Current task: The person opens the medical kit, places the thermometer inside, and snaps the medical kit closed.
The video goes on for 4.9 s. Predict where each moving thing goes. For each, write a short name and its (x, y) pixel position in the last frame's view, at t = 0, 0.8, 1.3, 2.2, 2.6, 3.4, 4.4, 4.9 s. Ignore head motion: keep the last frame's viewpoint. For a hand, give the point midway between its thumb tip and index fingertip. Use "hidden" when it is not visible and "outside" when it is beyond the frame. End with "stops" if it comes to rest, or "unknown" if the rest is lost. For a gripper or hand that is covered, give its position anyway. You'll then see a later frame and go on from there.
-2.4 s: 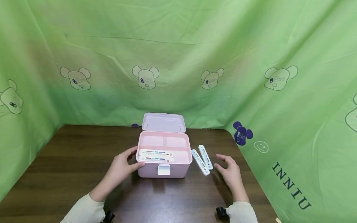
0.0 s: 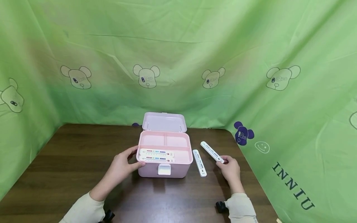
thermometer in white case: (212, 152) (213, 143) (208, 141) (189, 149) (184, 153) (179, 155) (166, 157) (162, 158)
right hand: (229, 160) (233, 149) (229, 145) (211, 148) (205, 149) (201, 152) (189, 157) (185, 157)

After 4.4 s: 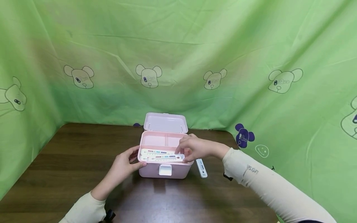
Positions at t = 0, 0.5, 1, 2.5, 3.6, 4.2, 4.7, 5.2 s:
right hand: (190, 158) (185, 158) (184, 160) (206, 143) (213, 166) (211, 173) (212, 171) (218, 168)

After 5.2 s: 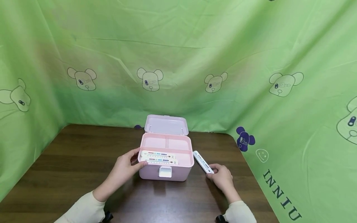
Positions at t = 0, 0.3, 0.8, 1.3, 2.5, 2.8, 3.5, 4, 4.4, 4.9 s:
thermometer in white case: (203, 163) (205, 159) (209, 151) (211, 147) (197, 152) (192, 152) (185, 151) (174, 150) (167, 152) (161, 153)
right hand: (218, 171) (221, 167) (226, 158) (230, 153) (218, 151) (212, 150) (204, 149) (195, 148) (189, 152) (184, 152)

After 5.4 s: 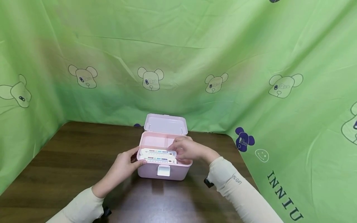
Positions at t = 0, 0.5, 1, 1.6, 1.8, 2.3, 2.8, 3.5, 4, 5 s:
left hand: (154, 153) (154, 153) (153, 154) (150, 137) (151, 132) (154, 129) stops
right hand: (181, 154) (181, 154) (183, 151) (197, 138) (199, 135) stops

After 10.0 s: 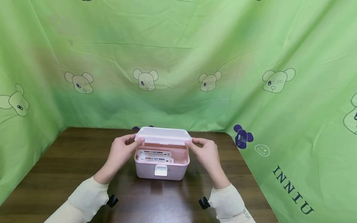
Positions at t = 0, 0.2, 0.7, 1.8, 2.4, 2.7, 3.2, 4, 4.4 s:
pink plastic medical kit box: (162, 155) (162, 155) (163, 153) (163, 153) (163, 153) (163, 151) (163, 146) stops
left hand: (151, 136) (150, 138) (151, 143) (151, 150) (151, 151) (151, 149) (153, 146) stops
right hand: (198, 140) (197, 142) (197, 147) (196, 153) (196, 153) (196, 151) (196, 146) (182, 157) (173, 158)

